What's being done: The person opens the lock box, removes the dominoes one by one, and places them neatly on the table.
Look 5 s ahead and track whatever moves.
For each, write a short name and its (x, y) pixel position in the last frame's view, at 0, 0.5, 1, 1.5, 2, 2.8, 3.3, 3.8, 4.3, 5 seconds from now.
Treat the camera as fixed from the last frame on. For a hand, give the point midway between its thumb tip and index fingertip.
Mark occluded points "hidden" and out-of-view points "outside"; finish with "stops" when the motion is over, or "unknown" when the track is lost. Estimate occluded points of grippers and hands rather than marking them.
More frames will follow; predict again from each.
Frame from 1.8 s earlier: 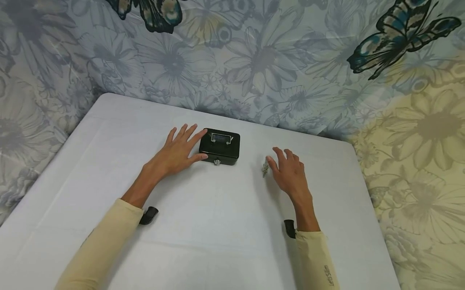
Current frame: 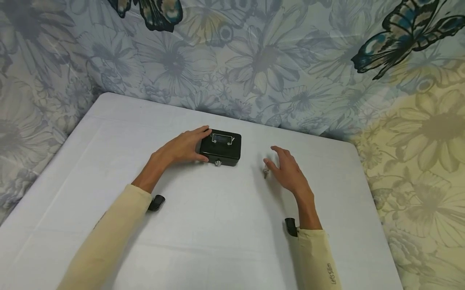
right hand: (275, 153) (275, 154) (276, 156) (249, 150) (237, 150) stops

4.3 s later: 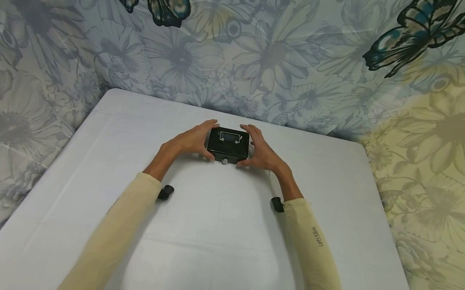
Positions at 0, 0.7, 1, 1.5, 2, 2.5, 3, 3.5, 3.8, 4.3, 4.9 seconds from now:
right hand: (244, 146) (243, 147) (243, 146) (244, 144) (244, 143) (244, 143) (244, 143) (254, 144) (272, 149) (283, 161) (281, 166)

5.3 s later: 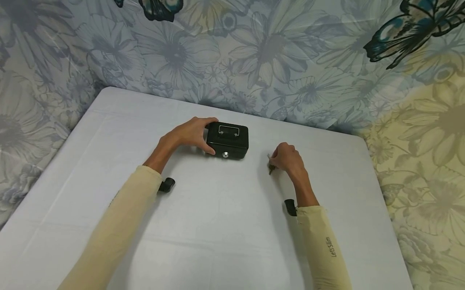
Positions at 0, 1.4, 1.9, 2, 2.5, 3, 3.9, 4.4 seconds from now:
small silver keys on a ring: (271, 164) (274, 155) (265, 157) (263, 157) (249, 159) (237, 160) (228, 159) (227, 158)
right hand: (280, 162) (282, 155) (276, 156) (274, 157) (259, 161) (246, 162) (237, 162) (237, 161)

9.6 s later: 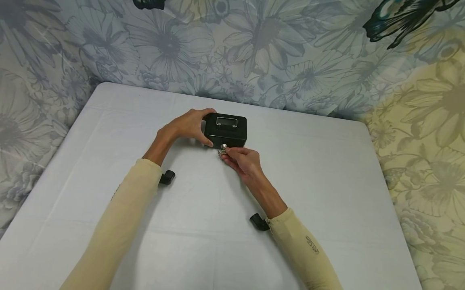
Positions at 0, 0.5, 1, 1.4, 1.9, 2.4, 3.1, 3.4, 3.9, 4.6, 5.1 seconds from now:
right hand: (233, 150) (251, 144) (256, 133) (247, 128) (239, 129) (239, 130) (239, 130) (241, 126) (243, 117) (246, 100) (246, 96)

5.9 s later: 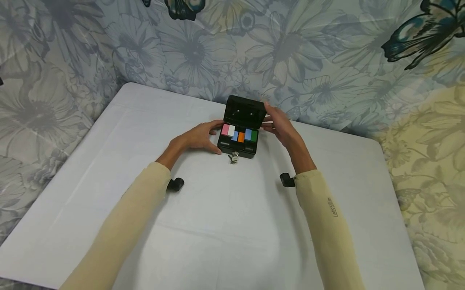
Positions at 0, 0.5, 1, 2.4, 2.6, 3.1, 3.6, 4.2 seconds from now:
right hand: (272, 105) (281, 118) (282, 129) (274, 127) (269, 125) (256, 124) (247, 125) (243, 127)

